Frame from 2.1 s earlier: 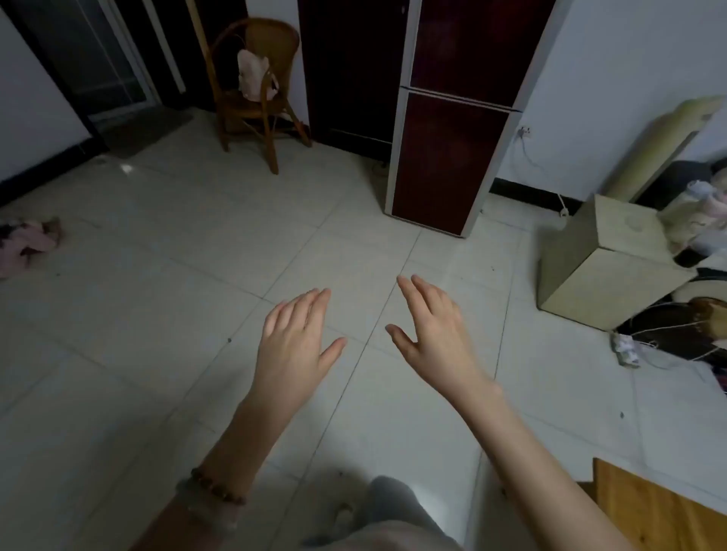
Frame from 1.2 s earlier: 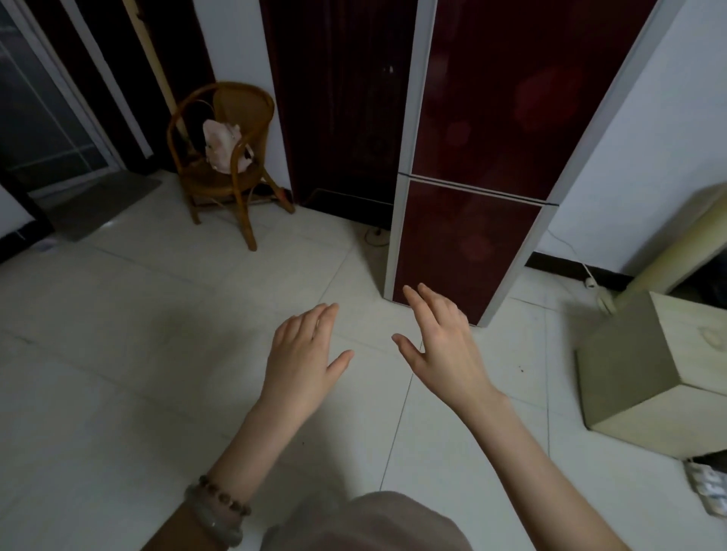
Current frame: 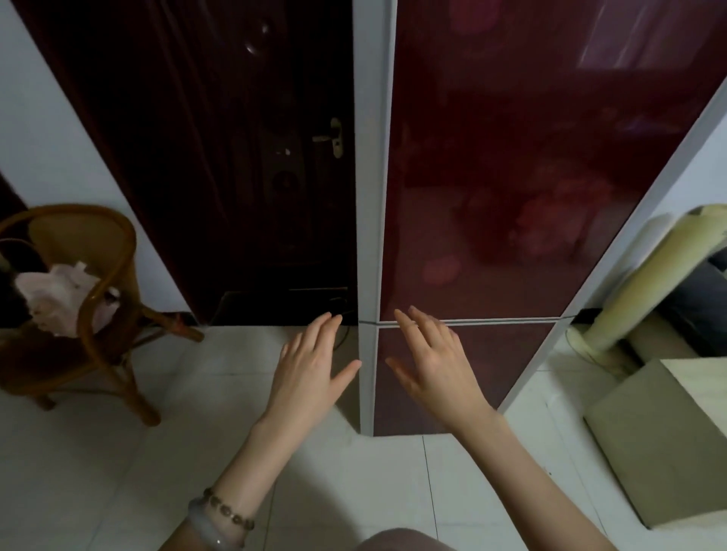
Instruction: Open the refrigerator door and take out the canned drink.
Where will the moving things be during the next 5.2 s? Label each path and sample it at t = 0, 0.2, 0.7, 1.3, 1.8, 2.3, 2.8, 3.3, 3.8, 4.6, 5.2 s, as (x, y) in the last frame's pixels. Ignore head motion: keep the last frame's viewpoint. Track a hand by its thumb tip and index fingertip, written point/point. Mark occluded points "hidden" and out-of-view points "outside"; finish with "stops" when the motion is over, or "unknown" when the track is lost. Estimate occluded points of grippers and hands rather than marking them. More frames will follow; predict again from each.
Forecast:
dark red upper refrigerator door: (523, 153) (523, 153) (523, 153) (544, 82) (572, 123) (706, 228) outside outside outside outside outside
left hand: (361, 356)/(338, 309) (367, 319)/(342, 277) (375, 201)/(349, 178) (375, 182)/(368, 176) (385, 257)/(382, 231) (554, 413)/(572, 371) outside outside outside outside outside
right hand: (391, 360)/(400, 314) (403, 327)/(411, 285) (417, 219)/(407, 169) (412, 223)/(403, 167) (424, 283)/(437, 220) (537, 397)/(651, 333) outside outside outside outside outside

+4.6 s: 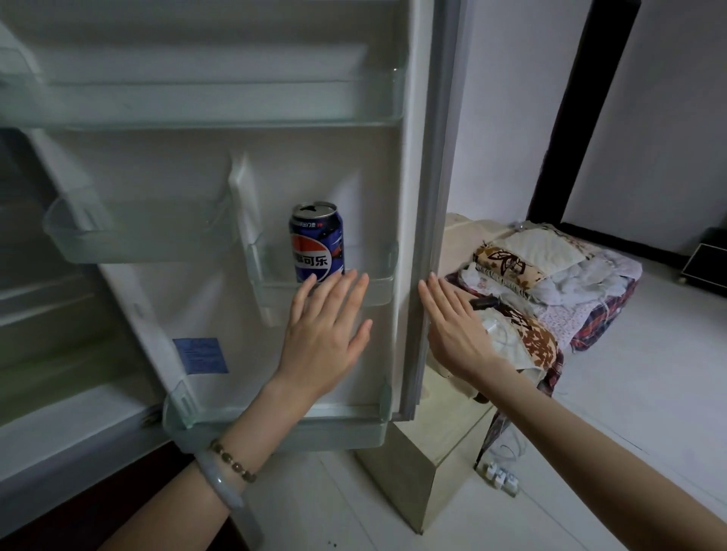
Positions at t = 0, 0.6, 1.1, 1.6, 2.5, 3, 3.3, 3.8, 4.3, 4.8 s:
dark red upper refrigerator door: (250, 210) (250, 210) (250, 210) (250, 210) (250, 210) (250, 210) (250, 210) (250, 210) (259, 246) (260, 252)
blue Pepsi can: (317, 242) (317, 242) (313, 254) (313, 246) (358, 338) (485, 455) (519, 456) (511, 406) (499, 412) (517, 446)
left hand: (364, 312)/(357, 273) (362, 320)/(355, 280) (334, 252)/(270, 208) (349, 249)/(302, 230) (414, 349)/(337, 301) (524, 459)/(474, 424) (555, 460)/(510, 427) (571, 405)/(469, 376) (555, 414)/(462, 384) (570, 450)/(484, 418)
right hand: (436, 325)/(424, 281) (442, 309)/(425, 294) (346, 250)/(333, 197) (336, 252)/(319, 223) (412, 340)/(373, 287) (520, 419)/(475, 398) (551, 422)/(510, 392) (484, 326)/(461, 282) (453, 326)/(447, 262) (456, 349)/(447, 280)

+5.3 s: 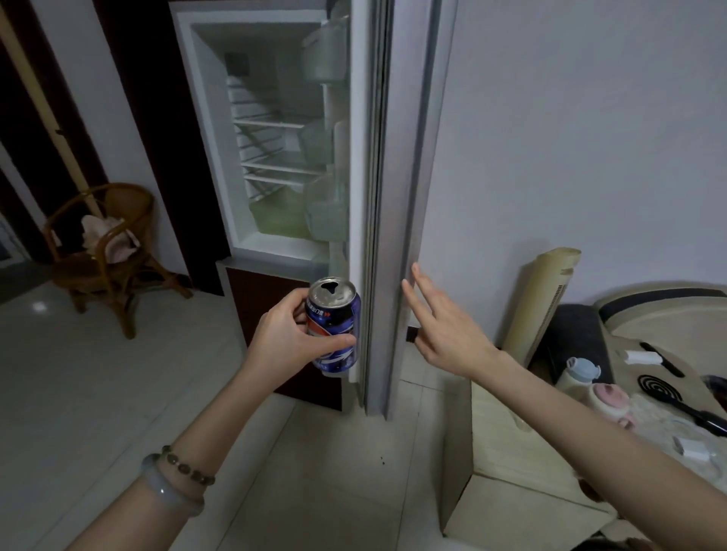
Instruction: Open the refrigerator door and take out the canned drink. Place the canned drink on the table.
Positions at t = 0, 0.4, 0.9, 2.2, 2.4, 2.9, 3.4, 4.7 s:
dark red upper refrigerator door: (381, 199) (309, 200) (253, 175) (182, 132) (180, 130) (166, 119) (182, 115) (163, 135)
blue Pepsi can: (334, 325) (230, 332) (103, 303) (92, 199) (104, 193) (126, 181) (140, 174) (126, 214)
left hand: (352, 346)/(328, 298) (253, 346)/(223, 307) (126, 314)/(92, 280) (99, 210)/(92, 188) (105, 200)/(110, 185) (124, 190)/(134, 172) (138, 182)/(146, 167) (110, 224)/(137, 209)
right hand: (421, 335)/(407, 280) (330, 314)/(298, 278) (209, 283)/(183, 255) (156, 205)/(144, 187) (162, 199)/(153, 182) (176, 184)/(169, 168) (200, 184)/(188, 164) (119, 249)/(128, 239)

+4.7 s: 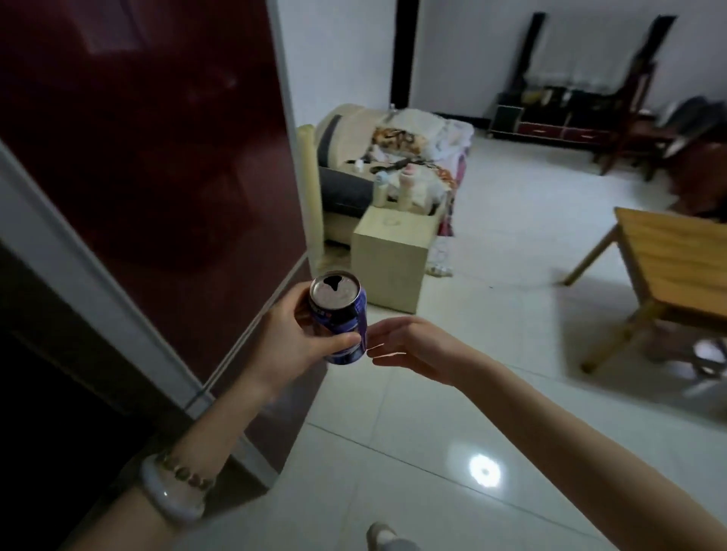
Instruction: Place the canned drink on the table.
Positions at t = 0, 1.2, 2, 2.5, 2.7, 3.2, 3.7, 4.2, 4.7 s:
blue Pepsi can: (340, 317) outside outside outside outside outside outside (715, 259) (715, 258)
left hand: (357, 347)/(337, 293) outside outside outside outside outside outside outside/(721, 247) outside/(715, 245)
right hand: (386, 350)/(361, 344) outside outside outside outside outside outside outside/(724, 261) outside/(726, 258)

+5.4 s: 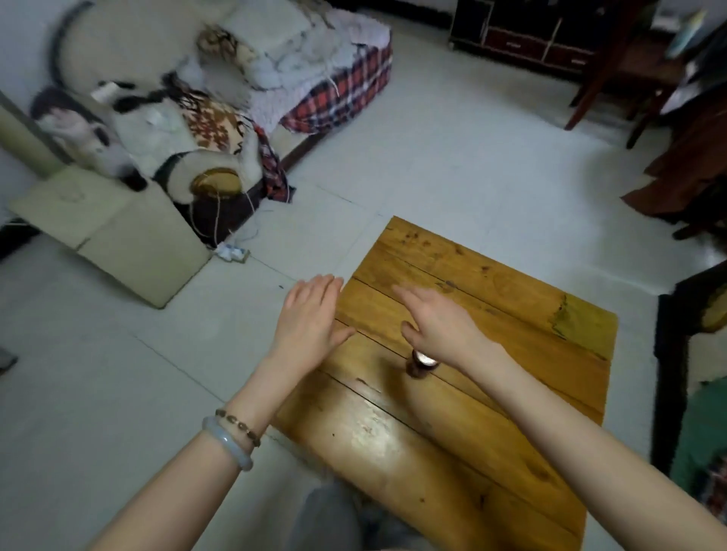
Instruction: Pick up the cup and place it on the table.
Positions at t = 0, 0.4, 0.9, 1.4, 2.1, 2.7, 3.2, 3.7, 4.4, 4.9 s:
clear plastic cup: hidden (73, 194) (73, 194) (73, 194) (73, 194) (73, 194) (73, 194) (73, 194) (61, 175) outside
left hand: (350, 335)/(334, 282) (139, 368)/(81, 319) outside outside outside outside outside (27, 174)/(40, 161) (40, 171)/(53, 159) outside
right hand: (404, 318)/(393, 278) (184, 328)/(152, 284) outside outside outside outside outside (50, 182)/(71, 174) (44, 175)/(63, 168) outside

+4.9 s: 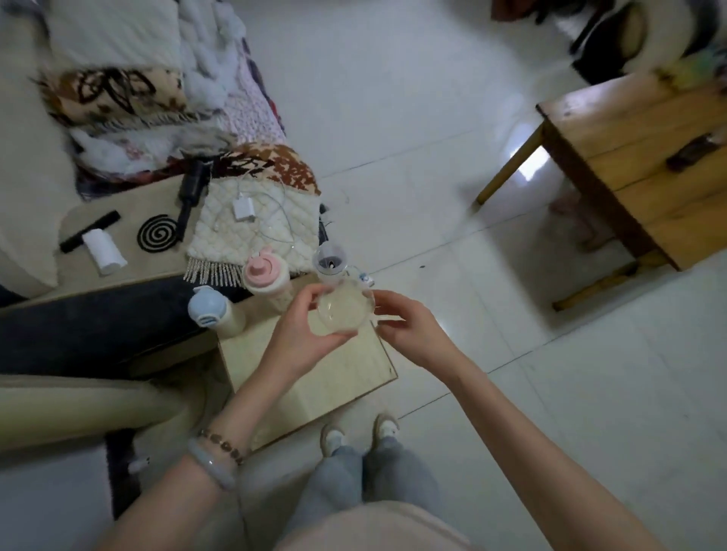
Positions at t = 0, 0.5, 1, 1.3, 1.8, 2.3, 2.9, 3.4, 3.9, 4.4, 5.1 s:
clear plastic cup: (343, 307) (613, 345) outside outside outside outside outside outside outside outside (717, 147)
left hand: (356, 332)/(335, 290) (627, 388)/(633, 333) outside outside outside outside outside outside outside outside outside/(725, 130)
right hand: (384, 329)/(363, 296) (645, 404)/(629, 357) outside outside outside outside outside outside outside outside outside

